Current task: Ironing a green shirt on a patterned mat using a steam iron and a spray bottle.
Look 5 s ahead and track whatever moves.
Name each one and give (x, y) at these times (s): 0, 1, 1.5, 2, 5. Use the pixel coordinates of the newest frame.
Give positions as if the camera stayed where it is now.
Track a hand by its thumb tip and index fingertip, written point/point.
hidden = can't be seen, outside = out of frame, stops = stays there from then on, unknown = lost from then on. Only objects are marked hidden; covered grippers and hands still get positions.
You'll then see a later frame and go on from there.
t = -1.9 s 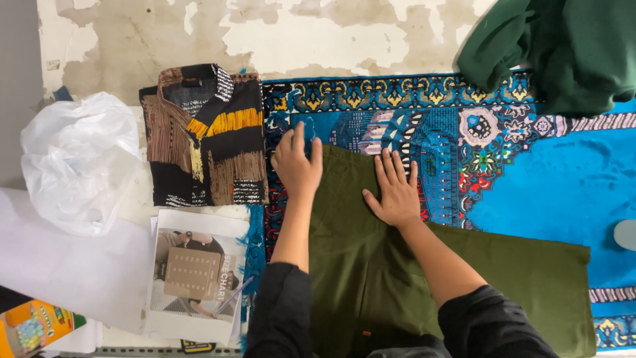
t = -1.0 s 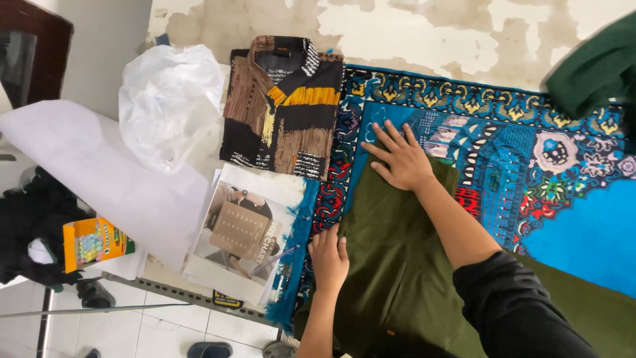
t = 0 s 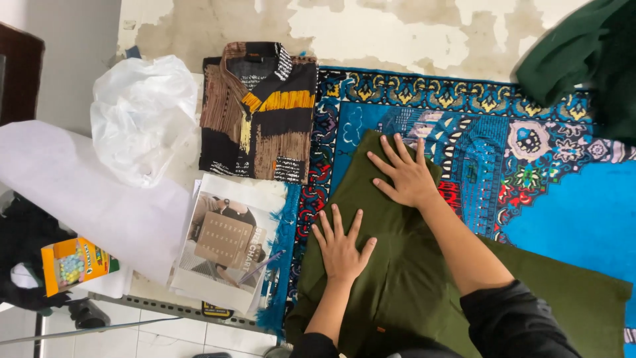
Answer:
left hand: (375, 238)/(360, 211) (371, 229)/(338, 204) (347, 281)/(322, 259) (328, 355)/(318, 338) unknown
right hand: (372, 181)/(366, 154) (516, 356)/(536, 343) outside outside unknown

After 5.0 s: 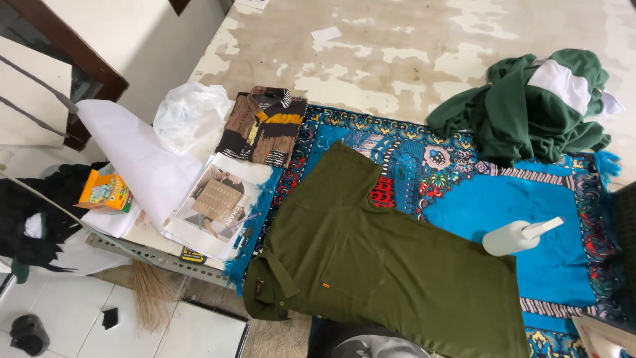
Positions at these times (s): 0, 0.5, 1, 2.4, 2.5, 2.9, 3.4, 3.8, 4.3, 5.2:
white and orange steam iron: (608, 340) (608, 340) (451, 308) (340, 175) (344, 169) (359, 158) (333, 196) (368, 156) (335, 189) (323, 201)

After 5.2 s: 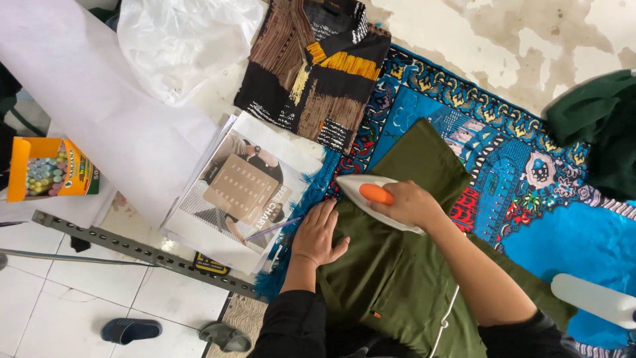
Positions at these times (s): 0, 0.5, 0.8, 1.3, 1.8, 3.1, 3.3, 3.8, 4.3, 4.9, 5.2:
white and orange steam iron: (380, 201) (379, 206) (381, 209) (375, 210) (400, 179) (418, 222) (410, 230) (440, 216) (446, 199) (434, 222) (434, 214)
right hand: (369, 206)/(383, 201) (368, 212)/(382, 206) (370, 216)/(383, 210) (364, 214)/(376, 207) (390, 173)/(407, 173) (423, 208)/(423, 216) (422, 222)/(417, 227) (456, 203)/(448, 218) (461, 184)/(453, 198) (450, 201)/(442, 217) (450, 194)/(441, 211)

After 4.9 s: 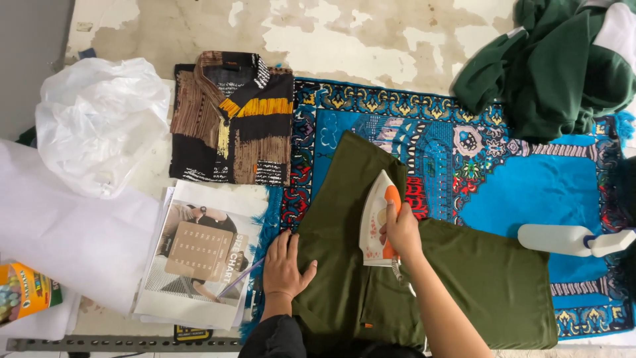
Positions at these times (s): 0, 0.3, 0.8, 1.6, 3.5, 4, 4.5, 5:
olive green button-up shirt: (417, 276) (417, 276) (417, 276) (417, 276) (404, 277) (395, 264) (397, 267) (415, 280)
white and orange steam iron: (382, 222) (380, 215) (381, 221) (336, 197) outside outside stops
left hand: (314, 260)/(297, 235) (314, 260)/(296, 235) (313, 261)/(296, 235) (310, 260)/(295, 235) outside (297, 353)/(278, 353) outside (238, 304)/(228, 290)
right hand: (390, 198)/(391, 214) (390, 191)/(389, 208) (388, 200)/(389, 216) (337, 185)/(345, 184) (573, 317)/(632, 348) (522, 347)/(540, 344) outside/(516, 357) (631, 235)/(610, 230)

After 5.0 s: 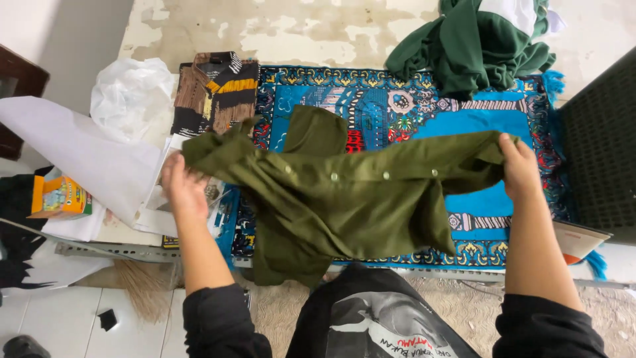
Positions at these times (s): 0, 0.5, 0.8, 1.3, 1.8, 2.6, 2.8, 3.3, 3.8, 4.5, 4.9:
olive green button-up shirt: (343, 194) (338, 177) (342, 177) (339, 195) (345, 201) (354, 197) (349, 197) (343, 186) (341, 201) (343, 209) (350, 195)
white spray bottle: (478, 166) (478, 166) (478, 166) (478, 166) (486, 161) (554, 180) stops
left hand: (183, 158)/(180, 154) (278, 233)/(269, 232) (236, 224)/(239, 216) (228, 261)/(226, 264) (255, 261)/(261, 267) (271, 262)/(276, 269) (261, 255)/(286, 267) (221, 237)/(221, 221) (228, 258)/(231, 256) (247, 276)/(257, 285) (221, 226)/(233, 226)
right hand: (503, 135)/(497, 140) (424, 230)/(436, 227) (457, 224)/(452, 212) (450, 258)/(467, 246) (483, 146)/(510, 152) (514, 179)/(524, 164) (432, 260)/(456, 252) (447, 246)/(443, 232) (443, 284)/(443, 282) (448, 300)/(450, 313) (474, 224)/(466, 225)

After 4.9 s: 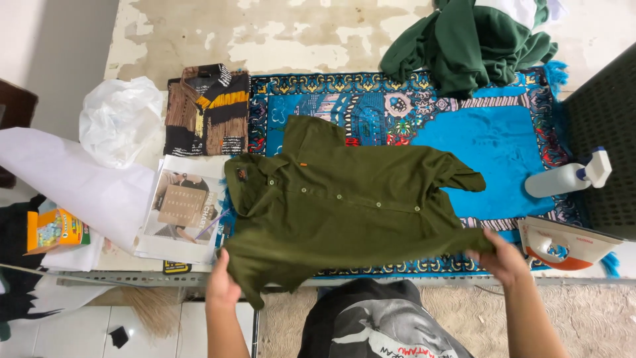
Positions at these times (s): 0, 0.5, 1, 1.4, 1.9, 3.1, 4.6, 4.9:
olive green button-up shirt: (353, 207) (367, 86) (358, 173) (362, 180) (360, 189) (364, 180) stops
left hand: (223, 248)/(236, 246) (108, 163)/(117, 114) (252, 253)/(255, 249) (247, 262)/(247, 260) (252, 296)/(254, 295) (356, 224)/(356, 204) (360, 217)/(351, 192) (358, 214)/(353, 193)
right hand: (482, 229)/(475, 228) outside (476, 246)/(475, 247) (514, 247)/(514, 243) (492, 279)/(491, 279) (374, 235)/(378, 207) (459, 215)/(470, 201) (385, 224)/(380, 204)

